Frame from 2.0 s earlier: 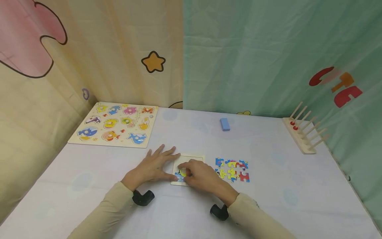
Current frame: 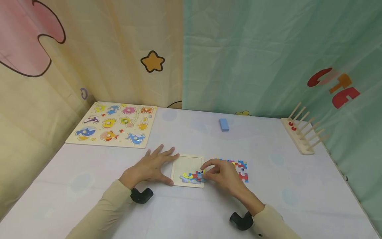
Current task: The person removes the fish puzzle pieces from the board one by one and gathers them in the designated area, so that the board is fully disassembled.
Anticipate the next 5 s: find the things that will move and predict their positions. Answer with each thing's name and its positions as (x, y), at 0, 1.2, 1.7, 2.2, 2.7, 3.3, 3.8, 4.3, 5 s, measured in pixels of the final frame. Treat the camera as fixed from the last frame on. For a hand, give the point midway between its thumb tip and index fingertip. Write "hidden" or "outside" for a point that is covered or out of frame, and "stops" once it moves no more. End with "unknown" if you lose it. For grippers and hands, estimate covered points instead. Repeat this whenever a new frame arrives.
blue corner jigsaw piece: (201, 175) (219, 187) stops
yellow and blue jigsaw piece: (187, 177) (187, 177) (187, 177) (187, 177) (187, 177) (188, 177) (188, 179) (195, 178) (233, 186)
right hand: (201, 175) (219, 184) (219, 187) (212, 181) (190, 179) (189, 180) (187, 183) (195, 180) (233, 187)

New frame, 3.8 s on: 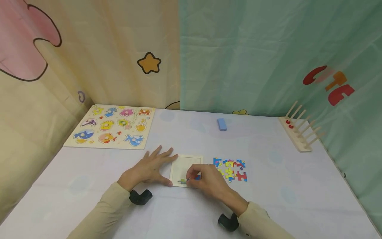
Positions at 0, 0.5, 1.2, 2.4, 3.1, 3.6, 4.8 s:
yellow and blue jigsaw piece: (187, 179) (194, 178) (232, 186) stops
red and blue jigsaw piece: (197, 177) (197, 177) (197, 177) (197, 177) (197, 177) (195, 179) (243, 184)
right hand: (186, 183) (194, 180) (232, 186) (222, 180) (198, 176) (195, 179) (245, 182)

